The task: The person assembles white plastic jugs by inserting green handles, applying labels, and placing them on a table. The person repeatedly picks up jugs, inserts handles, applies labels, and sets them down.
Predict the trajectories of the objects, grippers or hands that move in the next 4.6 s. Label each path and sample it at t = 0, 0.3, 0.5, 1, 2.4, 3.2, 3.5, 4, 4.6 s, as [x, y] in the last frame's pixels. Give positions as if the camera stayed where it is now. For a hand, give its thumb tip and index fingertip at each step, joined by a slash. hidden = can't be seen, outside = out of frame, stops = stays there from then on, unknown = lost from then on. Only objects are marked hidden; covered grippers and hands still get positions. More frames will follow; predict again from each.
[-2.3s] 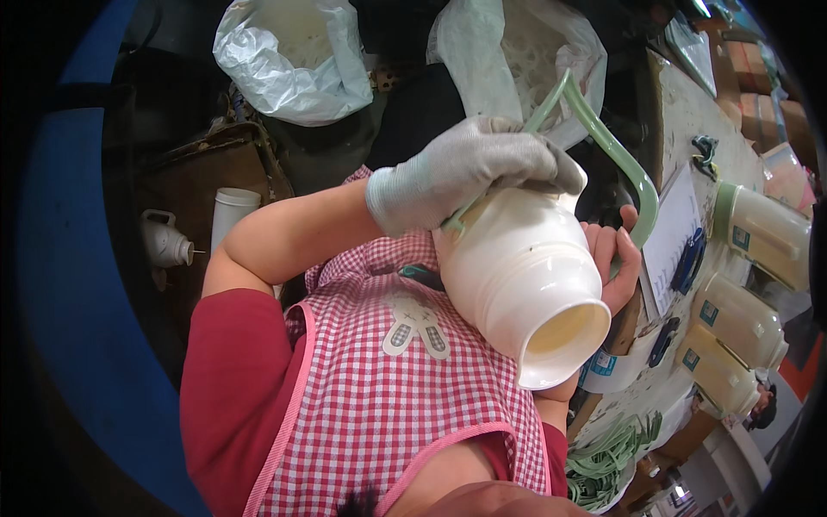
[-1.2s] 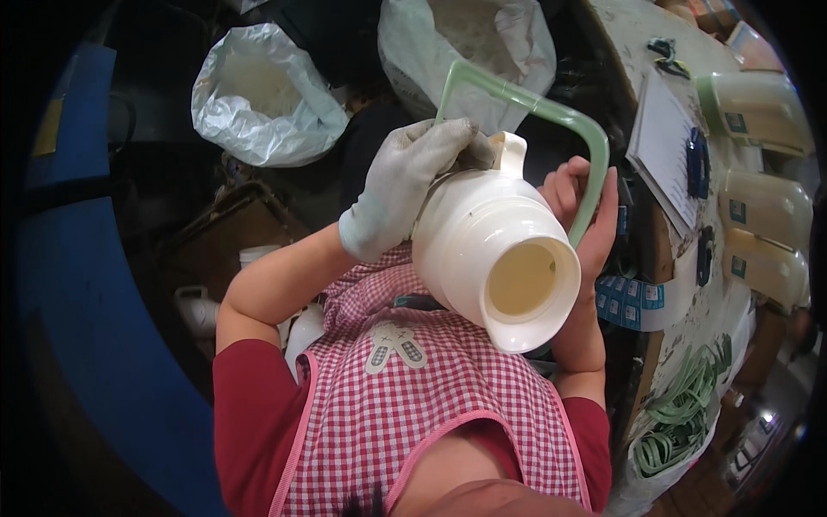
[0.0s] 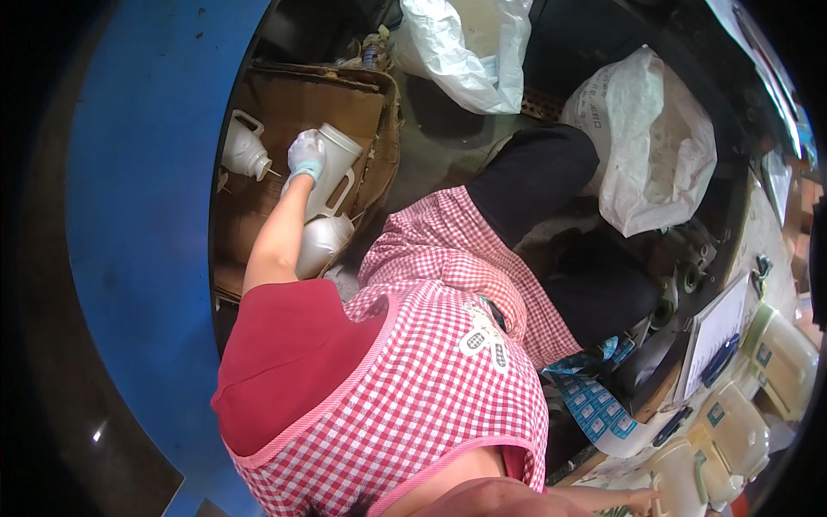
white plastic jug: [678, 481] [649, 516] [649, 516] [649, 516] hidden hidden hidden hidden hidden
green jug handle: [702, 478] [690, 515] [690, 515] [690, 515] hidden hidden hidden hidden hidden
white plastic jug: [328, 174] [330, 179] [323, 179] [612, 147] [657, 139] [575, 111] [649, 183] [672, 306] [657, 297]
small translucent sealing ring: hidden hidden hidden hidden hidden hidden [692, 256] [713, 309] [613, 236]
left hand: [320, 140]/[314, 131] [348, 147]/[350, 143] [340, 176]/[346, 159] [428, 203]/[442, 179] outside [481, 36]/outside [548, 107]/[585, 20] [595, 236]/[673, 197] [593, 280]/[663, 254]
right hand: [657, 505]/[652, 506] [688, 439]/[695, 438] [678, 372]/[687, 365] [703, 280]/[689, 232] unknown

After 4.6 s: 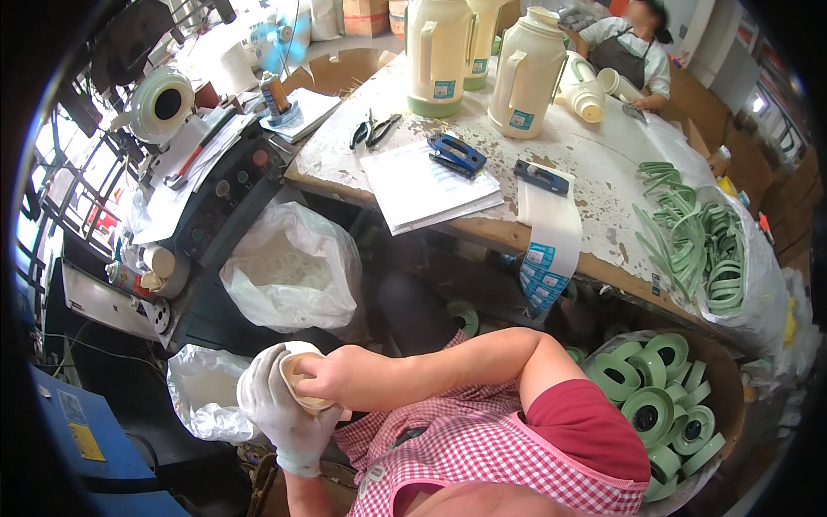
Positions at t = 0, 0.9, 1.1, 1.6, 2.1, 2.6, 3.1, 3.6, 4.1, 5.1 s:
white plastic jug: [295, 377] [302, 380] [303, 379] [300, 378] [298, 376] [305, 384] [312, 386] [312, 388] [315, 386] [339, 354]
left hand: [332, 391]/[287, 356] [327, 394]/[285, 354] [331, 395]/[282, 355] [334, 391]/[279, 356] [325, 394]/[279, 354] [331, 393]/[287, 353] [355, 397]/[292, 348] [349, 390]/[296, 347] [345, 380]/[297, 331] [271, 280]/[279, 269]
right hand: [323, 397]/[307, 389] [323, 398]/[315, 399] [329, 404]/[324, 406] [328, 421]/[318, 405] [322, 419]/[321, 405] [304, 374]/[303, 349] [305, 372]/[306, 353] [306, 373]/[305, 355] [321, 377]/[319, 350] [383, 330]/[384, 311]

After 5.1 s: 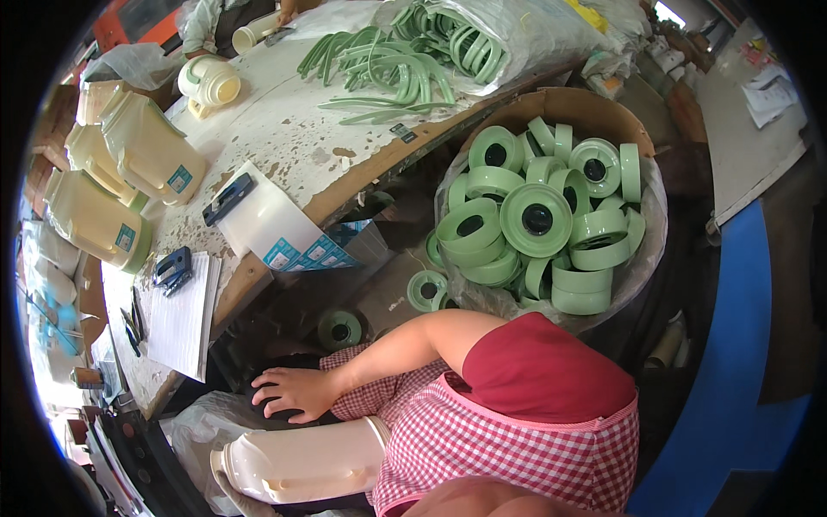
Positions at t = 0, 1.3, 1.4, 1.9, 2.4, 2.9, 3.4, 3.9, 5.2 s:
white plastic jug: [304, 463] [324, 455] [325, 453] [325, 451] [312, 451] [311, 465] [310, 466] [309, 466] [318, 461]
strip of blue labels: [284, 240] [284, 240] [284, 240] [285, 239] [298, 250] [274, 318] stops
left hand: [218, 486]/[215, 469] [233, 468]/[243, 450] [234, 466]/[244, 449] [236, 460]/[242, 443] [235, 470]/[232, 460] [247, 462]/[252, 443] [248, 465]/[267, 452] [248, 464]/[268, 453] [227, 453]/[236, 453]
right hand: [293, 423]/[273, 417] [329, 316]/[329, 308] [340, 262]/[348, 253] [336, 234]/[331, 222] [344, 231]/[342, 225] [359, 421]/[348, 411] [350, 436]/[340, 427] [363, 440]/[345, 421] [175, 274]/[174, 268]

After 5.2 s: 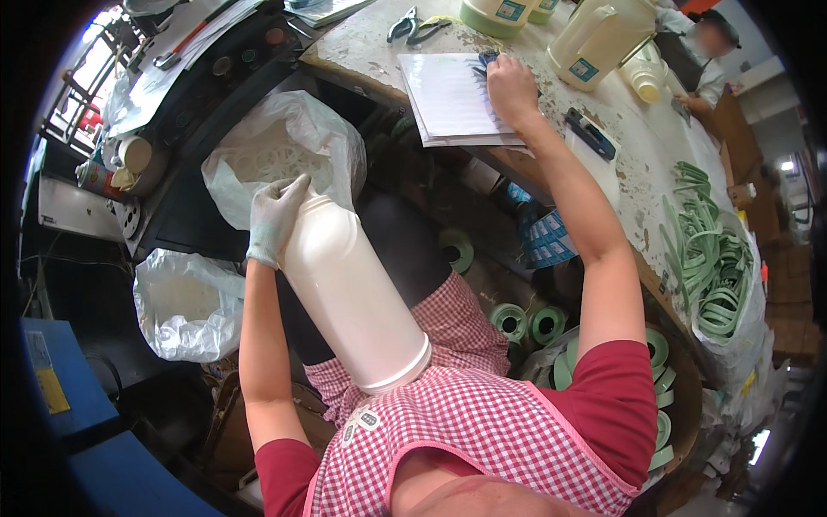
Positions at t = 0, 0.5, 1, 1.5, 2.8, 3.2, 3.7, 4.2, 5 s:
white plastic jug: [351, 295] [352, 287] [353, 288] [345, 292] [350, 293] [358, 290] [359, 287] [359, 285] [331, 191]
small clear sticker: hidden hidden hidden [368, 233] [374, 249] [349, 257] [343, 248] [335, 253] hidden
slim dark utility knife: [483, 71] [481, 65] [474, 63] [378, 224] [384, 246] [377, 251] [373, 245] [521, 118] hidden
left hand: [307, 177]/[304, 185] [310, 177]/[307, 182] [312, 176]/[305, 183] [305, 262]/[297, 241] [297, 330]/[316, 326] [337, 264]/[332, 264] [330, 255]/[319, 259] [301, 199]/[285, 182] [239, 319]/[263, 283]
right hand: [491, 74]/[494, 71] [481, 65]/[485, 57] [465, 57]/[476, 54] [381, 218]/[399, 224] [391, 243]/[408, 244] [361, 251]/[384, 249] [355, 245]/[378, 241] [497, 111]/[518, 107] [459, 101]/[447, 110]

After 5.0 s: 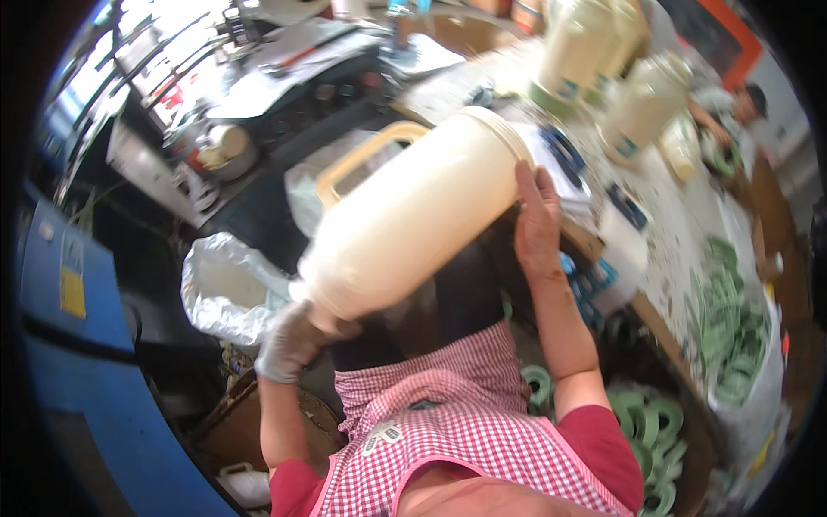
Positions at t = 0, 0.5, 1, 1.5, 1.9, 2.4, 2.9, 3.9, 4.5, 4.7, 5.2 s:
white plastic jug: [411, 217] [269, 193] [246, 165] [230, 182] [280, 32] outside outside outside stops
white plastic jug: hidden [272, 4] outside outside [466, 277] [399, 250] [377, 215] [396, 296] [419, 301] stops
green jug handle: hidden hidden hidden hidden hidden hidden hidden hidden hidden [725, 300] [760, 275]
left hand: [300, 305]/[327, 286] [238, 323]/[282, 282] [220, 277]/[271, 241] [200, 305]/[252, 262] [267, 65]/[315, 50] outside outside [349, 177]/[347, 162] [374, 248]/[347, 259] [375, 257]/[346, 269] [369, 277]/[350, 288]
right hand: [518, 166]/[508, 172] outside [325, 7]/outside [360, 24]/outside [586, 206]/[579, 182] [389, 155]/[387, 127] [345, 136]/[356, 93] [651, 283]/[649, 283] [726, 299]/[731, 293] [739, 304]/[740, 299] [766, 301]/[759, 304]

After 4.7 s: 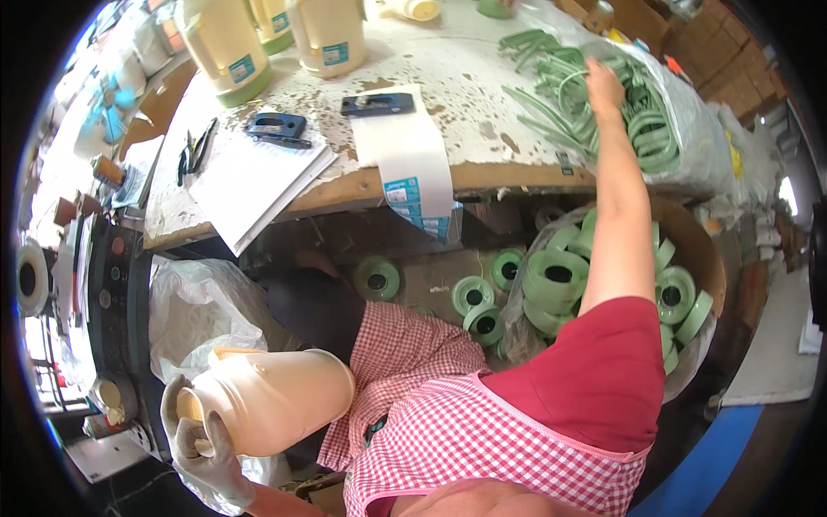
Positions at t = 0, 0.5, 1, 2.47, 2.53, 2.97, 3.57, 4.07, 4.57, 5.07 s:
white plastic jug: [269, 401] [269, 405] [260, 435] [292, 413] [292, 412] [290, 437] [276, 156] [434, 21] [435, 10] [435, 10]
green jug handle: [575, 80] [592, 31] [165, 314] [189, 448] [189, 447] [181, 403] [231, 263] [446, 18] outside outside
dark blue stapler: [377, 105] [377, 105] [377, 105] [377, 105] [377, 105] [377, 105] [377, 105] [377, 105] [368, 105] [456, 83]
left hand: [209, 410]/[209, 432] [221, 425]/[221, 444] [263, 455]/[253, 478] [202, 401]/[221, 414] [200, 400]/[219, 411] [199, 417]/[203, 410] [149, 496]/[118, 438] outside [379, 175]/[365, 143] [394, 162]/[388, 152]
right hand: [593, 72]/[591, 67] [621, 49]/[617, 57] [264, 182]/[281, 218] [218, 305]/[223, 328] [218, 304]/[224, 327] [229, 334]/[234, 348] [405, 66]/[373, 89] outside [376, 120]/[371, 93] [423, 109]/[430, 86]

